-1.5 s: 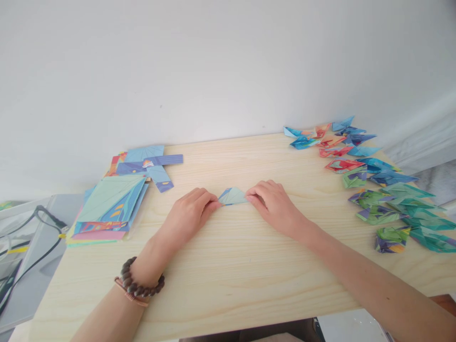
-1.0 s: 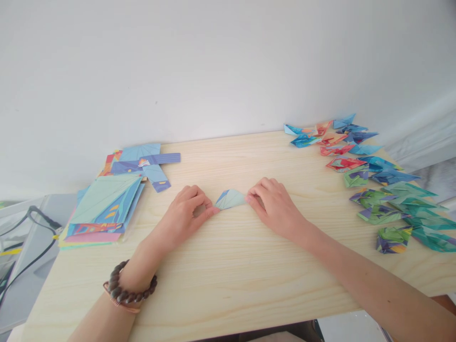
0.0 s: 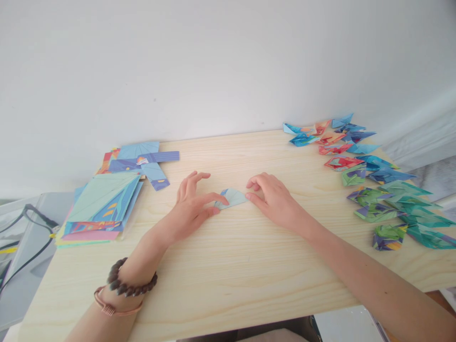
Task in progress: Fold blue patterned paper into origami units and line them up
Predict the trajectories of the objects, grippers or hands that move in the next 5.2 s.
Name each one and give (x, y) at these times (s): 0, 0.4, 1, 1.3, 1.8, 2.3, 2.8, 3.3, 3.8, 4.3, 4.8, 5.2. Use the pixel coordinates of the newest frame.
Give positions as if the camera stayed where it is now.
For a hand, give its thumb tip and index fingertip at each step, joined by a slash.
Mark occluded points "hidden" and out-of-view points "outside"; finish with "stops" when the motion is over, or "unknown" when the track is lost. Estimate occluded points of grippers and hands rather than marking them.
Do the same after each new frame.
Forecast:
left hand: (215, 207)/(225, 203) (214, 207)/(232, 207) (212, 210)/(231, 209) (218, 214)/(236, 210) (220, 214)/(238, 209) (221, 215)/(233, 213) (213, 219)/(226, 217) (210, 222)/(220, 223) (226, 209)/(230, 186) (229, 199)/(228, 193) (231, 202)/(228, 200) (228, 201)/(225, 199)
right hand: (251, 195)/(250, 189) (251, 195)/(250, 191) (251, 196)/(248, 192) (243, 204)/(243, 196) (243, 204)/(244, 196) (253, 199)/(244, 195) (261, 195)/(242, 191) (262, 195)/(242, 191) (258, 197)/(243, 193) (246, 195)/(242, 195) (241, 203)/(242, 200) (240, 199)/(239, 196)

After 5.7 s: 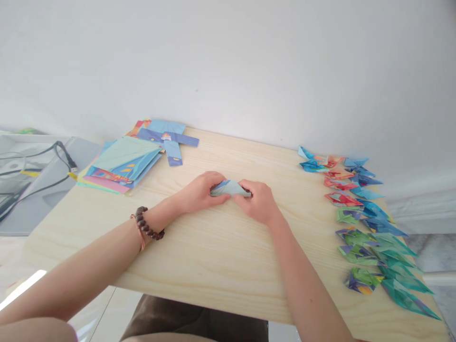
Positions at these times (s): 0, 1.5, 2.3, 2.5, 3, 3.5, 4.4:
folded light blue patterned origami paper: (230, 188) (226, 189) (224, 184) (220, 183) (215, 187) (211, 185) (211, 187)
left hand: (230, 196)/(220, 194) (210, 195)/(213, 193) (217, 194)/(217, 190) (218, 195)/(222, 184) (220, 192)/(222, 188) (219, 188)/(223, 187) (221, 192)/(224, 190)
right hand: (237, 195)/(242, 198) (232, 198)/(231, 198) (236, 190)/(239, 184) (238, 187)/(242, 179) (235, 191)/(234, 183) (236, 192)/(230, 184) (235, 191)/(230, 188)

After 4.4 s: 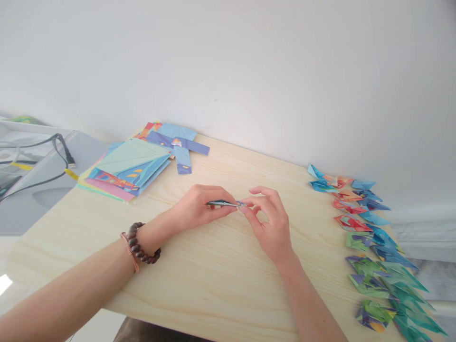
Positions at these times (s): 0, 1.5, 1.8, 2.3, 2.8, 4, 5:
folded light blue patterned origami paper: (223, 203) (217, 210) (220, 203) (218, 202) (230, 194) (251, 204) (247, 206)
left hand: (234, 210)/(237, 207) (236, 211)/(239, 213) (237, 210)/(237, 213) (235, 208)/(234, 213) (235, 203)/(234, 197) (233, 200)/(225, 196) (232, 200)/(229, 196)
right hand: (248, 209)/(244, 206) (245, 218)/(239, 212) (244, 212)/(242, 214) (242, 213)/(241, 217) (254, 203)/(252, 207) (248, 208)/(245, 212) (248, 212)/(244, 207)

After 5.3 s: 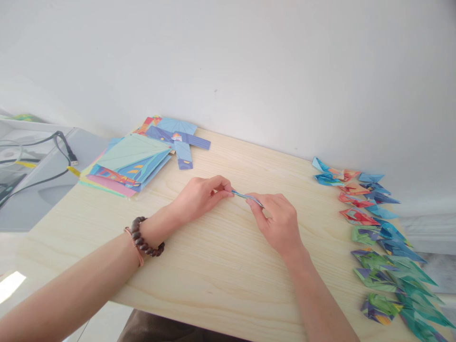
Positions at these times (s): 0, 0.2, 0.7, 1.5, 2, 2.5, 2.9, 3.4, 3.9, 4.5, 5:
folded light blue patterned origami paper: (247, 198) (246, 197) (251, 198) (252, 198) (249, 199) (246, 199) (249, 201) (248, 204) (254, 207) (256, 215) (252, 195)
left hand: (230, 193)/(229, 193) (228, 191)/(227, 191) (236, 193)/(232, 184) (235, 192)/(228, 185) (235, 194)/(230, 192) (233, 195)/(229, 195) (235, 192)/(231, 184) (234, 192)/(233, 189) (234, 203)/(234, 195) (229, 198)/(232, 200) (229, 188)/(224, 190)
right hand: (252, 204)/(248, 198) (251, 204)/(245, 197) (254, 203)/(248, 198) (251, 204)/(248, 199) (254, 205)/(246, 197) (254, 208)/(245, 199) (247, 209)/(244, 197) (243, 214)/(243, 199) (249, 209)/(247, 194) (255, 203)/(242, 194) (275, 193)/(264, 186)

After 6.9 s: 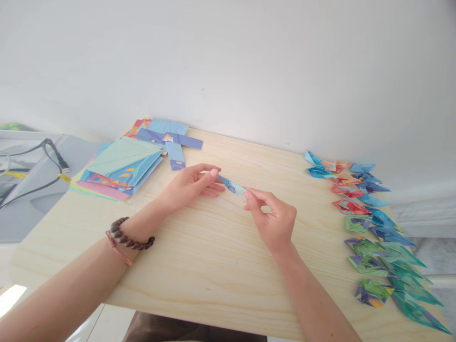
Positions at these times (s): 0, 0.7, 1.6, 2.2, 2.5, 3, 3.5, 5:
folded light blue patterned origami paper: (232, 187) (226, 184) (225, 195) (224, 199) (225, 203) (226, 203) (230, 211) (232, 212)
left hand: (221, 176)/(223, 172) (226, 187)/(230, 173) (221, 192)/(230, 184) (220, 195)/(230, 190) (219, 195)/(230, 192) (221, 198)/(228, 193) (221, 211)/(231, 202) (221, 217)/(234, 203)
right hand: (250, 196)/(247, 191) (238, 202)/(236, 196) (236, 200)/(236, 200) (237, 202)/(231, 196) (240, 208)/(232, 201) (240, 208)/(233, 200) (246, 213)/(235, 200) (246, 216)/(233, 206)

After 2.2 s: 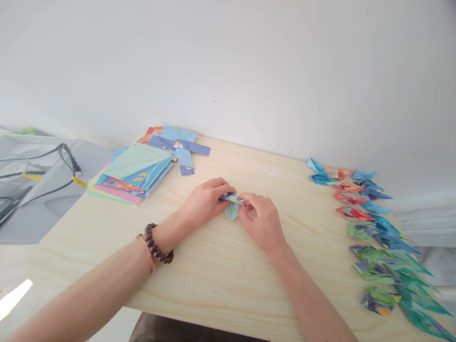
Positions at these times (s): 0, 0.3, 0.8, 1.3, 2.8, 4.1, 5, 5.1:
folded light blue patterned origami paper: (232, 204) (232, 207) (233, 207) (237, 215) stops
left hand: (227, 199)/(236, 195) (226, 200)/(237, 197) (228, 203)/(235, 198) (229, 215)/(238, 207) (228, 221)/(241, 207) (228, 215)/(236, 209) (235, 223)/(234, 211) (236, 223)/(234, 210)
right hand: (243, 207)/(238, 201) (246, 213)/(239, 206) (247, 213)/(240, 205) (253, 217)/(242, 205) (253, 221)/(240, 211) (252, 224)/(237, 211) (250, 217)/(247, 213) (252, 217)/(248, 214)

